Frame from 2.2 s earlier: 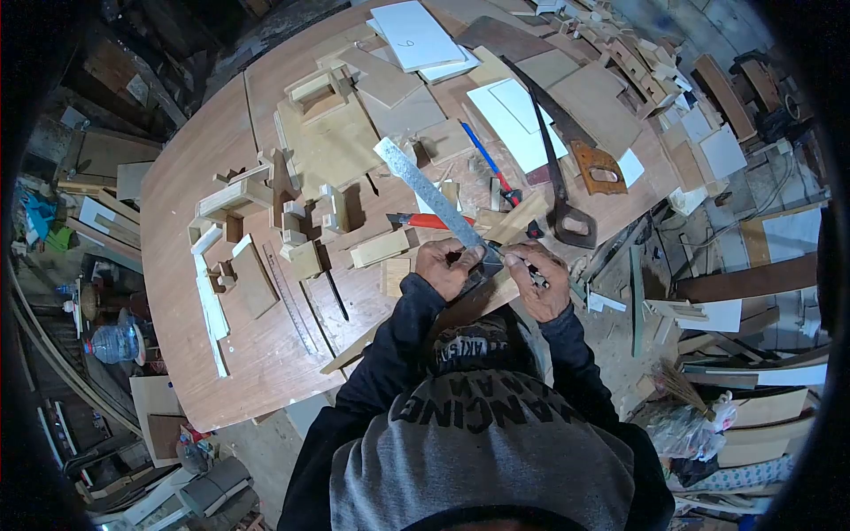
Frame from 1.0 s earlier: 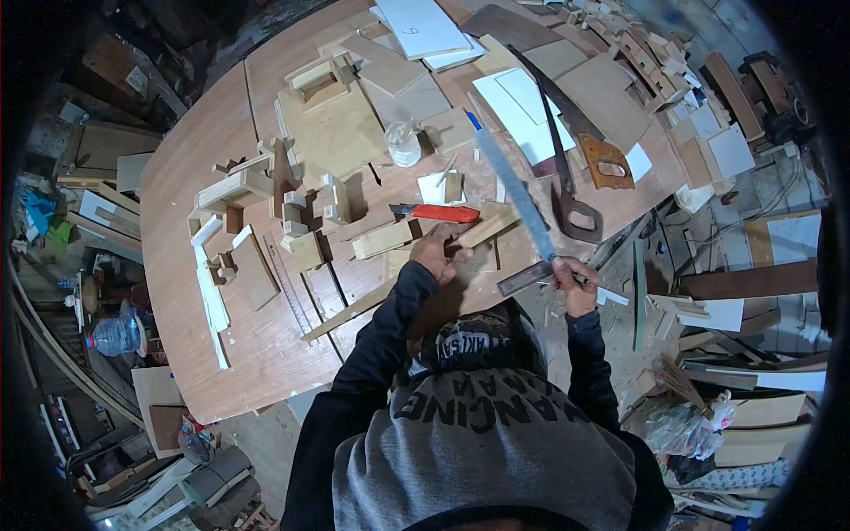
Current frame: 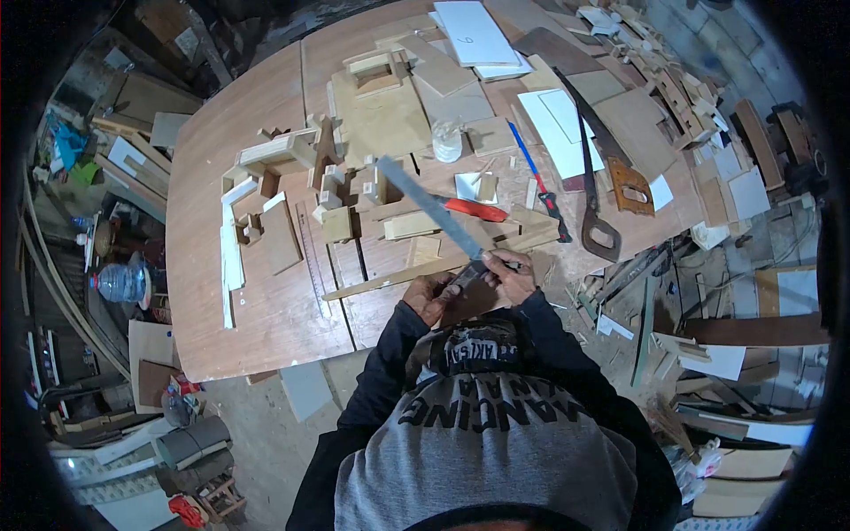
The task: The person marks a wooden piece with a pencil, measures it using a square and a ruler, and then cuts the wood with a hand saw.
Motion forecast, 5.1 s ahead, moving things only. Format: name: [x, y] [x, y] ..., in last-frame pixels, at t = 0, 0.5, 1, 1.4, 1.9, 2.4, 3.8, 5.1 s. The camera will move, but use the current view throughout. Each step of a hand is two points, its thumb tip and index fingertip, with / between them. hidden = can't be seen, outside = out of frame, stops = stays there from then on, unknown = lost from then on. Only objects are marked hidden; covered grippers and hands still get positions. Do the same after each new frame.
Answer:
metal try square: [444, 220] [344, 254] [328, 266] [315, 273] [314, 267] stops
pencil: [505, 263] [431, 252] [408, 268] [384, 270] [353, 272] [331, 264] [515, 270] hidden
left hand: [457, 288]/[461, 283] [377, 290]/[383, 287] [323, 311]/[327, 315] [302, 319]/[305, 319] [298, 309]/[295, 302] [330, 266]/[322, 267] [466, 266]/[465, 247] [527, 287]/[526, 281]
right hand: [487, 253]/[481, 258] [439, 256]/[431, 251] [424, 267]/[418, 266] [399, 276]/[395, 270] [366, 274]/[370, 271] [345, 278]/[341, 268] [505, 264]/[506, 273] [533, 298]/[536, 300]

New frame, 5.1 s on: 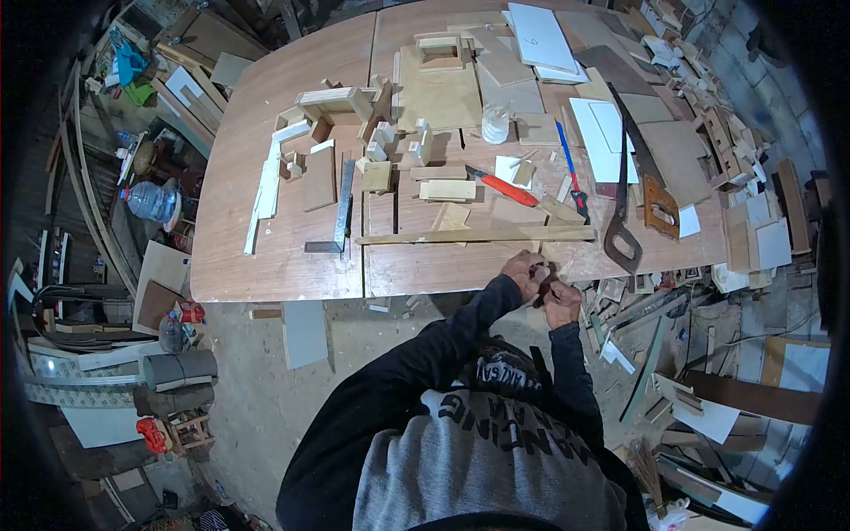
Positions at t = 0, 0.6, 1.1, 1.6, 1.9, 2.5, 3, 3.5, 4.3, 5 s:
long wooden strip: [475, 235] [475, 235] [483, 238] [480, 237] [480, 235] [480, 225] [476, 217] [481, 205] [482, 220] [458, 207]
red utility knife: [505, 187] [505, 187] [505, 187] [497, 183] [511, 178] [579, 173] [581, 175] [586, 186] stops
small flat wood offcut: [560, 210] [560, 210] [560, 210] [560, 210] [560, 210] [560, 210] [560, 210] [560, 210] [563, 210] [481, 182]
left hand: [543, 271]/[543, 265] [536, 277]/[539, 272] [506, 239]/[508, 225] [507, 246]/[511, 222] [511, 245]/[514, 220] [515, 242]/[517, 219] [513, 241]/[516, 220] [524, 244]/[526, 211] [507, 254]/[509, 226] [491, 259]/[498, 234]
right hand: [546, 285]/[548, 288] [563, 295]/[558, 306] [555, 233]/[559, 238] [509, 195]/[515, 182] [520, 190]/[526, 176] [577, 189]/[586, 188] [587, 190]/[592, 185] [578, 226]/[579, 215] [577, 225]/[581, 208] [500, 195]/[493, 176]

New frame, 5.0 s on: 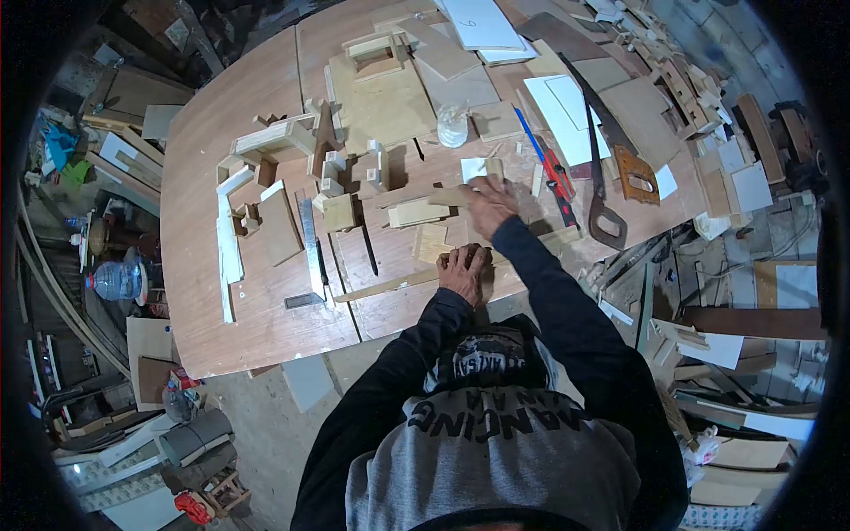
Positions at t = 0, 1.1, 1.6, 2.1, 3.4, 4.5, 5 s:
long wooden strip: [454, 269] [481, 229] [481, 229] [481, 229] [493, 251] [509, 265] [506, 266]
small flat wood offcut: [452, 196] [411, 198] stops
thin black blade: [369, 251] [369, 251] [376, 229] [366, 231] [300, 256] stops
small brown plywood rectangle: [499, 224] [499, 224] [499, 224] [499, 224] [489, 225] [514, 261] [530, 259]
left hand: [480, 275]/[482, 248] [365, 248]/[348, 244] [379, 246]/[363, 250] [375, 251]/[362, 251] [467, 268]/[469, 241] [513, 257]/[514, 238] [526, 245]/[521, 226]
right hand: [476, 207]/[464, 188] [606, 383]/outside [601, 366]/outside [535, 413]/outside [514, 229]/[509, 212] [543, 271]/[542, 253] [596, 250]/[607, 228]

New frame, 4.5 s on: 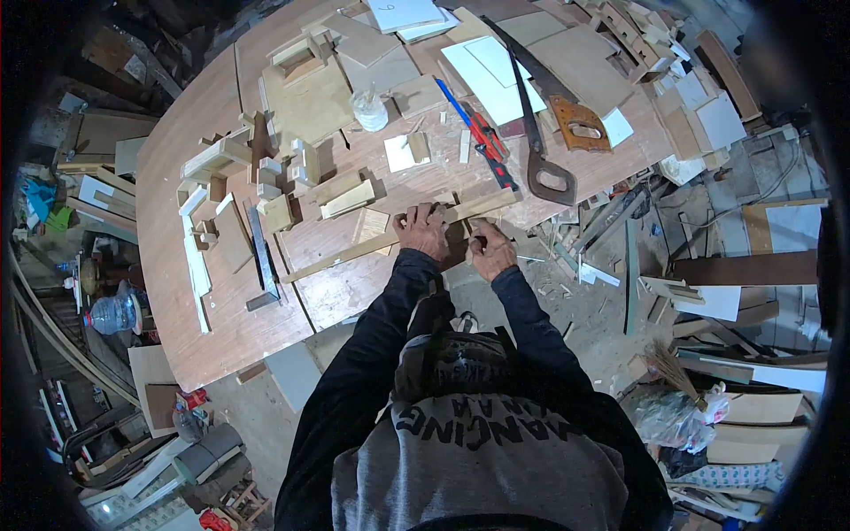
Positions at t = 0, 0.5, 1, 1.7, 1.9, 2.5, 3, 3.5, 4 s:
narrow hand saw with dark handle: [534, 138] [534, 138] [539, 139] [508, 261] [506, 274] [508, 276] [508, 287] [507, 299] [506, 295]
small brown plywood rectangle: [453, 232] [471, 227] stops
left hand: [444, 228]/[441, 209] [454, 213]/[447, 195] [458, 213]/[446, 194] [456, 229]/[448, 206] [450, 232]/[448, 207] [450, 200]/[446, 185] [464, 207]/[467, 198] [453, 216]/[448, 199] [452, 226]/[447, 211]
right hand: [480, 238]/[475, 220] [536, 208]/[545, 182] [532, 184]/[546, 167] [534, 311]/[535, 318] [530, 326]/[530, 332] [537, 325]/[532, 315] [528, 331]/[532, 319] [525, 343]/[531, 329] [520, 340]/[525, 322]

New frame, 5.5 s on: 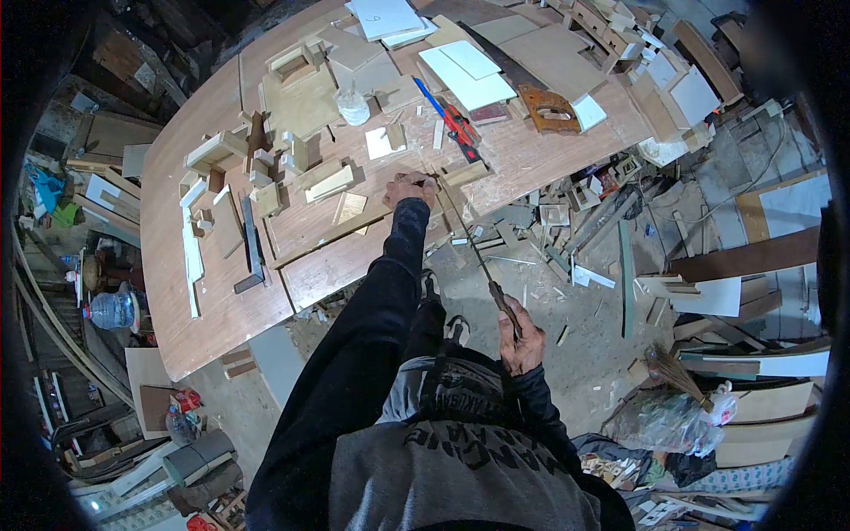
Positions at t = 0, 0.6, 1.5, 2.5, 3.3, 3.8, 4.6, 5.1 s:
narrow hand saw with dark handle: [486, 271] [482, 276] [483, 270] [472, 257] [476, 261] [480, 274] [477, 260] [472, 256]
right hand: [506, 317]/[510, 298] [500, 322]/[503, 301] [503, 317]/[507, 297] [495, 303]/[497, 282] [498, 308]/[500, 288] [500, 316]/[502, 296] [497, 304]/[499, 285] [494, 303]/[495, 285]

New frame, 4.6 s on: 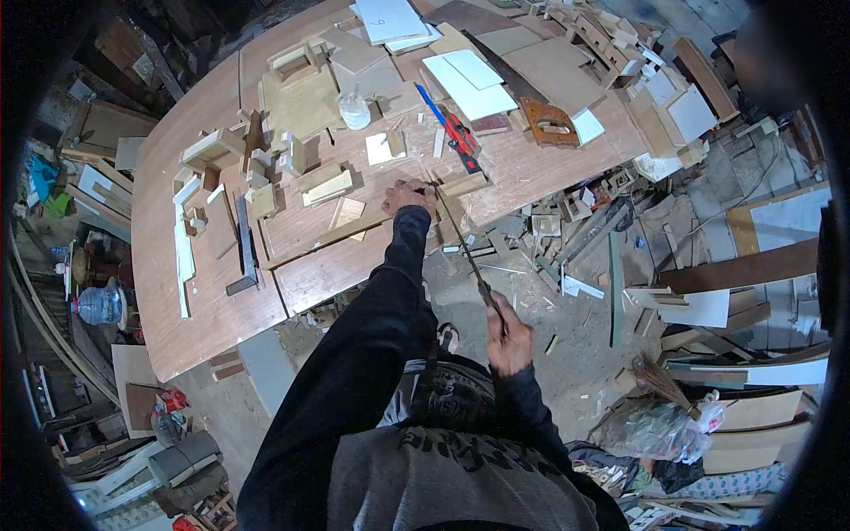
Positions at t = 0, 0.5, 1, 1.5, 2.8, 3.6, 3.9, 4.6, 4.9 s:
narrow hand saw with dark handle: [477, 271] [472, 266] [479, 288] [466, 256] [475, 277] [471, 262] [479, 280] [462, 250] [460, 251]
right hand: [495, 314]/[498, 295] [493, 314]/[494, 296] [494, 326]/[496, 302] [486, 305]/[488, 284] [494, 318]/[498, 301] [494, 305]/[495, 288] [499, 320]/[503, 301] [480, 291]/[482, 275] [481, 292]/[483, 270]

